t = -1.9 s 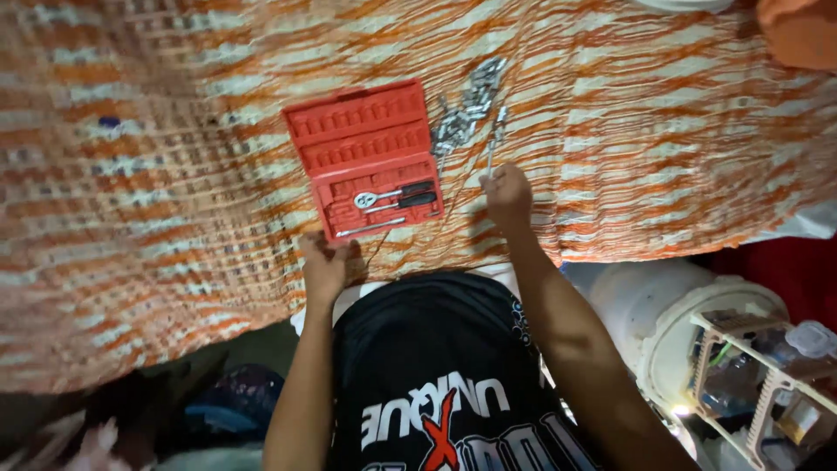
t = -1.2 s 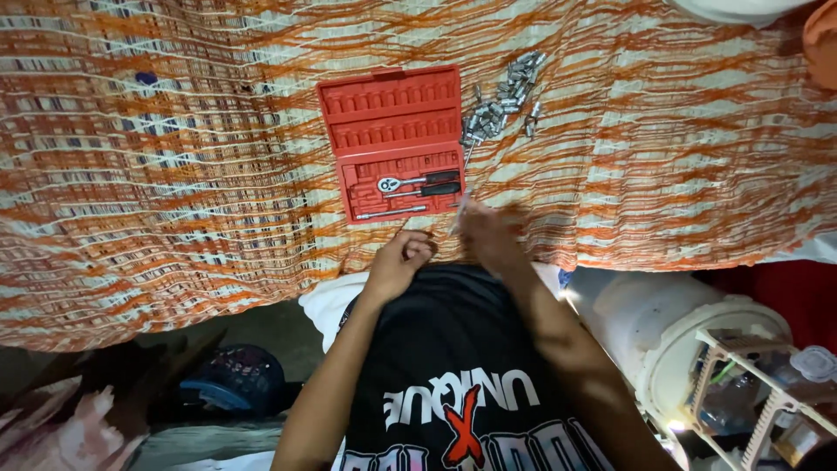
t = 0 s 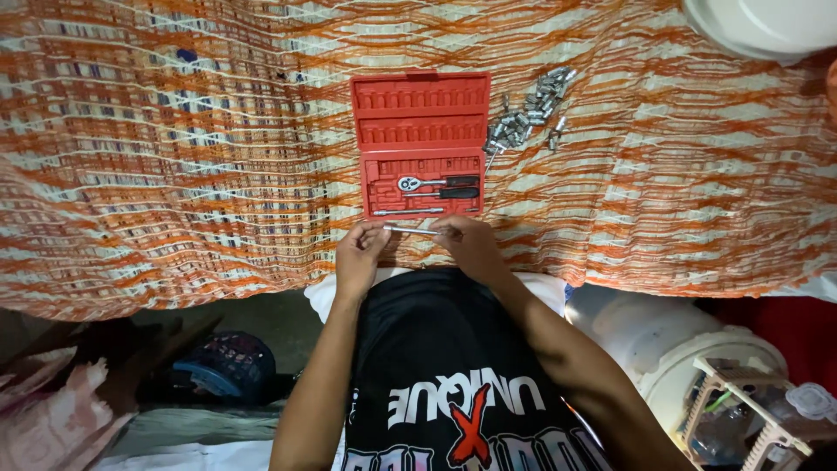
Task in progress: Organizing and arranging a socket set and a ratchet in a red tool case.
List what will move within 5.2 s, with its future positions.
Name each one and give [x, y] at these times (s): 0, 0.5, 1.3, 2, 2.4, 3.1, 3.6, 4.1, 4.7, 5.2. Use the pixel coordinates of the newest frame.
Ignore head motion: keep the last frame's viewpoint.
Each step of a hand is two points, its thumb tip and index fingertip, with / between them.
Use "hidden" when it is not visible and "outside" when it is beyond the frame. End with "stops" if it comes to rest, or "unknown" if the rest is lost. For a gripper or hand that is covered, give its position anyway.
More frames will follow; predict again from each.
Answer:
chrome extension bar: [412, 230] [408, 215] [409, 211] [401, 211] stops
left hand: [387, 233]/[385, 225] [384, 221]/[381, 210] [389, 214]/[381, 210] [379, 215]/[375, 206] [379, 216]/[375, 207] [380, 218]/[380, 208] [377, 217]/[380, 206] [377, 216]/[378, 207] [378, 215]/[377, 207] [363, 216]/[363, 204]
right hand: [434, 239]/[433, 226] [426, 218]/[426, 213] [465, 216]/[460, 207] [444, 221]/[437, 207] [439, 228]/[425, 213] [478, 210]/[477, 194] [481, 206]/[480, 197] [484, 210]/[481, 203] [438, 233]/[426, 205] [430, 234]/[416, 209]

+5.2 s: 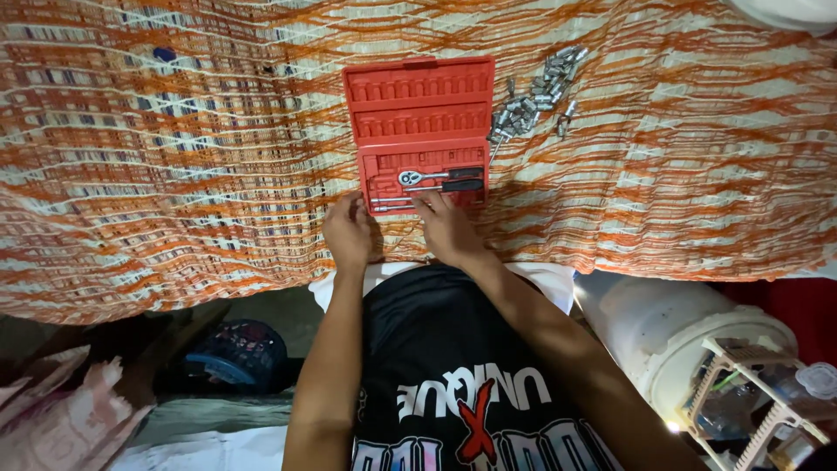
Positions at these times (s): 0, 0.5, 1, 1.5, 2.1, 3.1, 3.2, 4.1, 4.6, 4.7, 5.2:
left hand: [360, 208]/[360, 196] [375, 204]/[371, 199] [382, 205]/[370, 195] [381, 202]/[368, 200] [381, 205]/[369, 205] [376, 203]/[362, 191] [373, 207]/[359, 190] [370, 206]/[370, 193] [376, 203]/[375, 195] [376, 203]/[376, 195] [363, 203]/[350, 189]
right hand: [430, 225]/[415, 199] [428, 228]/[410, 201] [434, 237]/[416, 202] [435, 233]/[417, 201] [440, 233]/[419, 204] [518, 210]/[516, 194] [519, 209]/[517, 193] [520, 210]/[520, 192] [513, 212]/[512, 191] [514, 211]/[512, 190] [554, 166]/[552, 159]

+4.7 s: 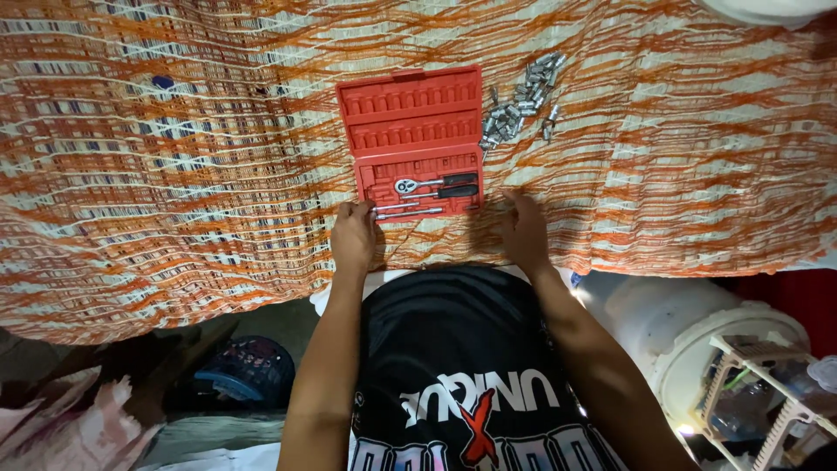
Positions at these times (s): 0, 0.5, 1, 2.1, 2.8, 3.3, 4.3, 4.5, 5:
small dark hex key: hidden hidden hidden [549, 134] [427, 196] [356, 191] [357, 182] hidden hidden
left hand: [372, 212]/[372, 204] [359, 213]/[346, 199] [370, 197]/[352, 176] [355, 216]/[352, 199] [410, 217]/[406, 200] [351, 194]/[348, 187] [353, 189]/[350, 174] [353, 191]/[354, 176] [358, 197]/[352, 163]
right hand: [508, 213]/[505, 193] [544, 166]/[543, 160] [563, 96]/[558, 87] [545, 139]/[552, 124] [456, 191]/[452, 188] [414, 198]/[405, 180] [447, 213]/[444, 200] stops

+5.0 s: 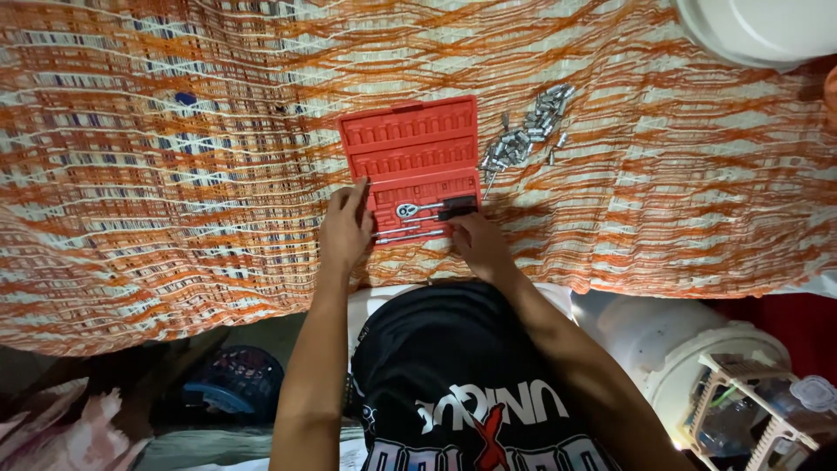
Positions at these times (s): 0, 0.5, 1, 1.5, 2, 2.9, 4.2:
chrome sliding T-bar: [488, 182] [488, 182] [488, 182] [488, 182] [488, 182] [485, 212] [427, 252]
left hand: [366, 211]/[362, 178] [365, 208]/[364, 189] [364, 211]/[361, 190] [364, 206]/[361, 187] [365, 229]/[350, 201] [429, 254]/[432, 239] [400, 249]/[403, 243]
right hand: [455, 234]/[451, 221] [457, 233]/[454, 221] [459, 231]/[455, 218] [481, 220]/[479, 211] [508, 179]/[502, 176] [489, 236]/[492, 227] [448, 258]/[444, 252]

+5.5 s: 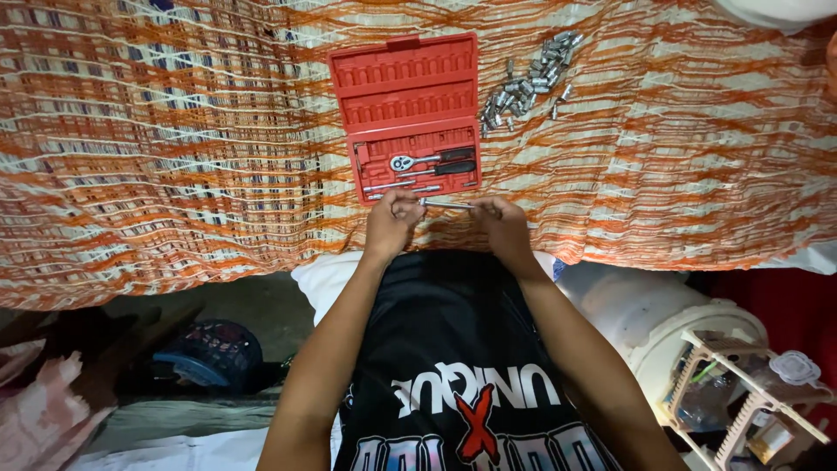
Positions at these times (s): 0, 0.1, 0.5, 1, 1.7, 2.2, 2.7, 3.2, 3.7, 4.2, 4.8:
chrome sliding T-bar: [446, 205] [446, 202] [432, 214] [456, 196] [436, 189] [445, 185] [446, 183] [434, 183] [434, 181] [431, 178] [440, 184]
left hand: [422, 208]/[417, 201] [421, 206]/[418, 197] [411, 206]/[412, 201] [440, 201]/[450, 190] [411, 193]/[412, 189] [414, 193]/[414, 192] [410, 216]/[411, 187] [427, 222]/[426, 194] [415, 232]/[420, 201] [401, 223]/[401, 189] [405, 196]/[407, 189]
right hand: [474, 210]/[472, 205] [474, 208]/[473, 204] [447, 230]/[447, 225] [468, 190]/[458, 188] [453, 195]/[456, 186] [464, 189]/[468, 175] [478, 181]/[478, 181] [460, 197]/[449, 178] [462, 202]/[452, 177] [463, 201]/[454, 179] [487, 184]/[483, 176]

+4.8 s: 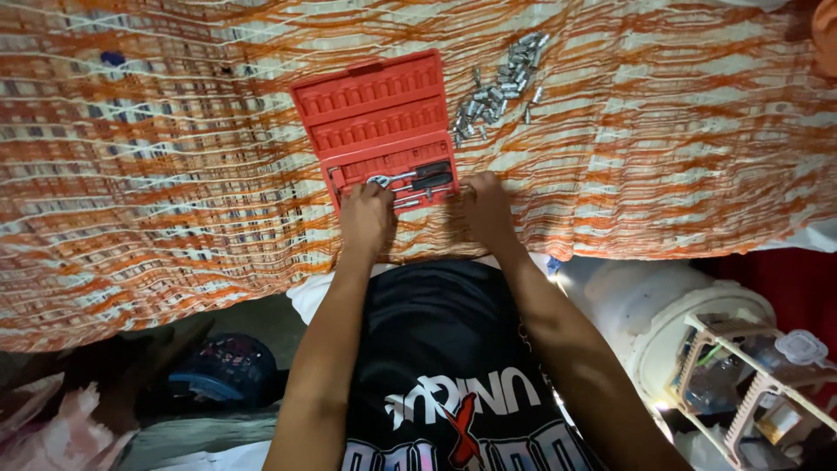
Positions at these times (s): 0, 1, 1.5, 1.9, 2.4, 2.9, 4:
small chrome socket: [527, 115] [527, 115] [527, 115] [527, 115] [527, 115] [527, 115] [516, 141]
left hand: [389, 209]/[390, 202] [412, 225]/[413, 198] [415, 230]/[411, 201] [400, 236]/[402, 201] [347, 204]/[315, 163] [339, 216]/[329, 182] [356, 216]/[351, 199]
right hand: [470, 189]/[465, 182] [451, 207]/[430, 191] [438, 210]/[431, 190] [438, 215]/[432, 191] [444, 190]/[461, 153] [530, 125]/[533, 116] [514, 150]/[516, 135]

